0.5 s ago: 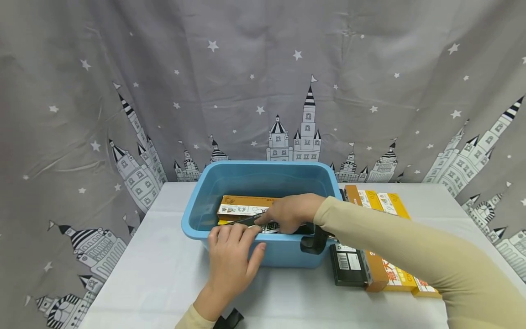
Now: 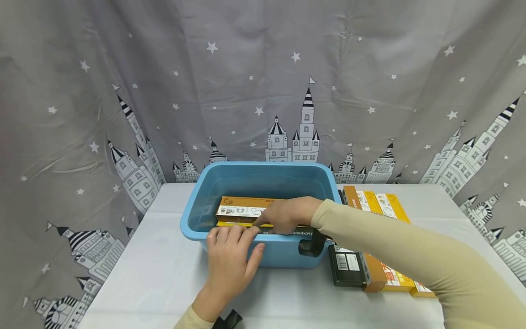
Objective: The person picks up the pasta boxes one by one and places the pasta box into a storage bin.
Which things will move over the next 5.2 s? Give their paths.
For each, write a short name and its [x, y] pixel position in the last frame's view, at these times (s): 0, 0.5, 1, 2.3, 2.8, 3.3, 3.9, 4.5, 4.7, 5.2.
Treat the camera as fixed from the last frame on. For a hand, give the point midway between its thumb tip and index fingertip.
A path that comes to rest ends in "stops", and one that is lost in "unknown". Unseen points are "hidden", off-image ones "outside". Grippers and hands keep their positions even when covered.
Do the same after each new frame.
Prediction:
yellow pasta box: [394, 209] [394, 209] [394, 209] [406, 239] stops
right hand: [251, 230] [255, 225] [331, 188] [395, 238] [397, 244] [395, 242] [391, 243] stops

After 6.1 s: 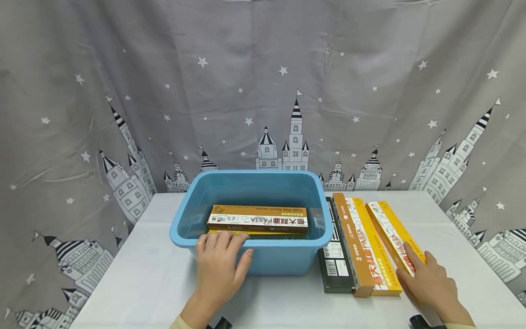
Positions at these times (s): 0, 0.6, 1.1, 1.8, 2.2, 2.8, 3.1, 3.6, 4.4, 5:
yellow pasta box: [401, 241] [402, 241] [405, 217] [324, 176] [278, 184] [255, 205] [253, 204] [255, 205] stops
right hand: [390, 255] [390, 252] [400, 223] [324, 182] [278, 187] [249, 208] [249, 206] [253, 208] [265, 195] [347, 198]

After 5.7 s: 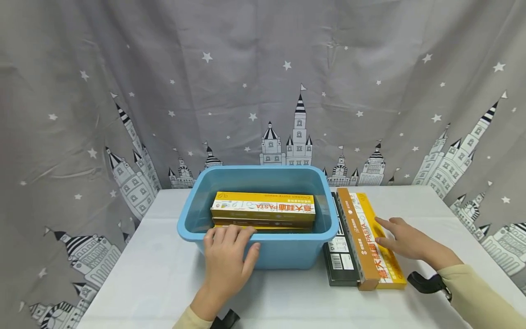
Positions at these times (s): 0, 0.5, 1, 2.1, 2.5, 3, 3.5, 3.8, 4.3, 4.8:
yellow pasta box: [375, 238] [373, 233] [377, 231] [387, 229] [388, 231] [389, 199] [350, 175] [311, 179] [267, 213] [262, 218]
right hand: [364, 230] [357, 237] [359, 238] [376, 245] [378, 244] [380, 205] [344, 183] [308, 185] [263, 214] [246, 225]

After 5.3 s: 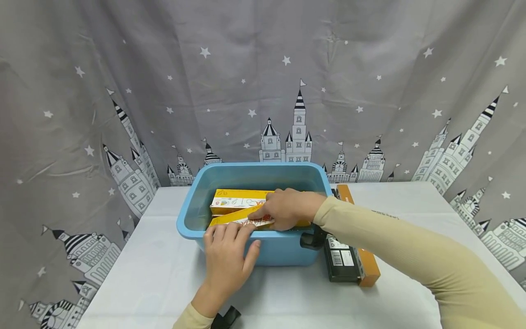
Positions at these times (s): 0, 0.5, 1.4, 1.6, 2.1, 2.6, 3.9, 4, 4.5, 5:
brown pasta box: [367, 259] [367, 259] [367, 259] [367, 259] [367, 259] [358, 232] [372, 233] [372, 233] [389, 230] [389, 231]
right hand: [248, 224] [247, 224] [321, 185] [339, 188] [356, 204] [341, 225] [353, 238] [357, 238] [381, 241] [383, 242]

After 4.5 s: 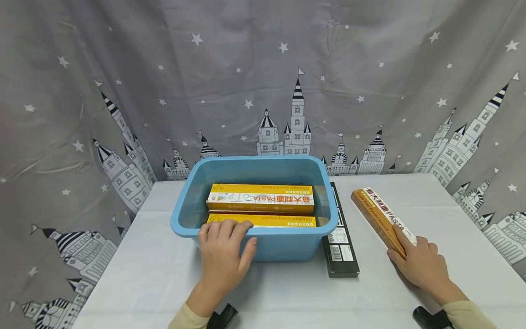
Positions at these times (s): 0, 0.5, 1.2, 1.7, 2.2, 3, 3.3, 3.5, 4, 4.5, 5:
brown pasta box: [390, 227] [390, 227] [391, 185] [342, 158] [284, 181] [251, 209] [251, 210] [252, 210] [254, 216] stops
right hand: [381, 236] [383, 237] [382, 192] [340, 169] [283, 186] [244, 216] [244, 218] [245, 218] [247, 218] [263, 202] [333, 182]

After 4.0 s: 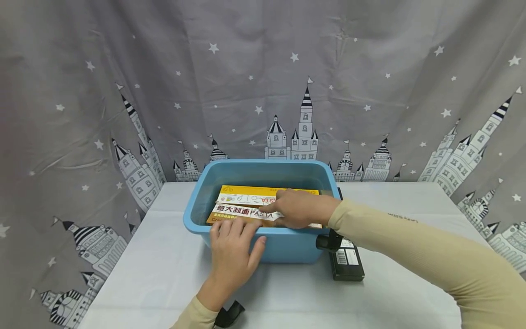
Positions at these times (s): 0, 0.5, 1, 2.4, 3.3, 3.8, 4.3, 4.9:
black pasta box: [345, 247] [345, 247] [345, 247] [346, 233] [365, 231] [367, 231] [386, 208] [352, 164]
right hand: [256, 218] [272, 203] [340, 185] [329, 236] [357, 243] [359, 242] [379, 214] [345, 172]

